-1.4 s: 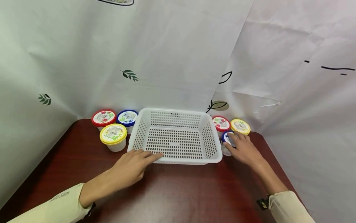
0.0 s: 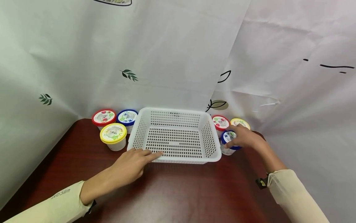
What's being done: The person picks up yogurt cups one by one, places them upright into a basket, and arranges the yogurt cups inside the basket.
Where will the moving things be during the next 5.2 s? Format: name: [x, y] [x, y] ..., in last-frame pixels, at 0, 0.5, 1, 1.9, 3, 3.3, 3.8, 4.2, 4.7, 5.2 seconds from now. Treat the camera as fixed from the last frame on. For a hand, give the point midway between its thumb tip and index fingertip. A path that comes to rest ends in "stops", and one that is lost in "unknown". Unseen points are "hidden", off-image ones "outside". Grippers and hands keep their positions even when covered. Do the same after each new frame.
blue-lidded yogurt cup: [230, 142] [231, 145] [234, 146] [237, 137] [228, 130] [221, 131] [211, 135] [204, 139] [200, 142] [199, 145]
right hand: [224, 139] [224, 144] [227, 146] [231, 137] [222, 131] [215, 132] [205, 136] [199, 140] [194, 143] [192, 147]

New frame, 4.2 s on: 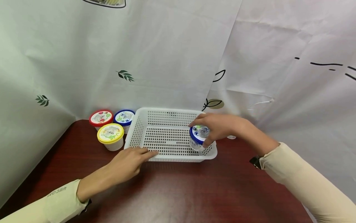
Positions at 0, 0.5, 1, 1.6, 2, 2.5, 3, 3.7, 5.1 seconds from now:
blue-lidded yogurt cup: [200, 137] [196, 140] [195, 143] stops
right hand: [194, 138] [190, 142] [189, 145] [187, 149] [188, 148] [187, 147] [193, 144] [205, 135] [221, 129]

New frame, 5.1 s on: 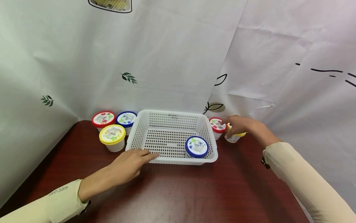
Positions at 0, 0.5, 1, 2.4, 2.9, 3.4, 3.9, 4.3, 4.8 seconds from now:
yellow-lidded yogurt cup: [235, 132] [235, 131] [234, 131] [236, 134] [237, 135] [240, 138] [238, 137] [234, 136] [234, 132]
right hand: [222, 133] [226, 131] [228, 129] [232, 132] [232, 134] [234, 136] [233, 137] [229, 137] [229, 134]

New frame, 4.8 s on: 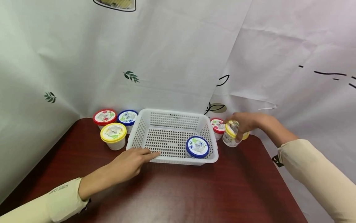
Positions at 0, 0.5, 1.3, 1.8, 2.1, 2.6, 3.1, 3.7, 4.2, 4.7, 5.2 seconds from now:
yellow-lidded yogurt cup: [235, 133] [230, 131] [226, 130] [227, 126] [224, 121] [217, 118] [210, 118] [205, 120] [203, 121] [200, 123] [197, 125]
right hand: [230, 135] [225, 132] [221, 132] [221, 127] [219, 122] [212, 117] [205, 116] [200, 119] [197, 120] [193, 121] [189, 123]

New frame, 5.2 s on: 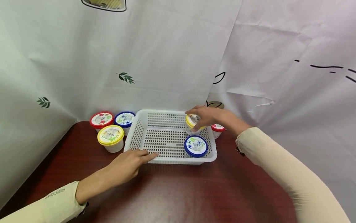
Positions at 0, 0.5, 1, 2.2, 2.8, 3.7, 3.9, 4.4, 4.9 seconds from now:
right hand: [187, 122] [186, 125] [185, 127] [186, 128] [187, 131] [196, 126] [200, 124] [206, 123] [210, 126]

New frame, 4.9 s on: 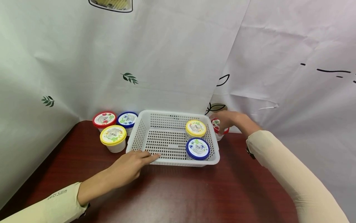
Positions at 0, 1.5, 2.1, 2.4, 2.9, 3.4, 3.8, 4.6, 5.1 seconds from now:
red-lidded yogurt cup: [220, 129] [221, 132] [222, 133] [222, 134] [223, 133] [225, 132] [226, 130] [230, 124] [229, 120]
right hand: [213, 128] [215, 130] [215, 131] [214, 132] [215, 132] [218, 130] [220, 128] [223, 122] [222, 118]

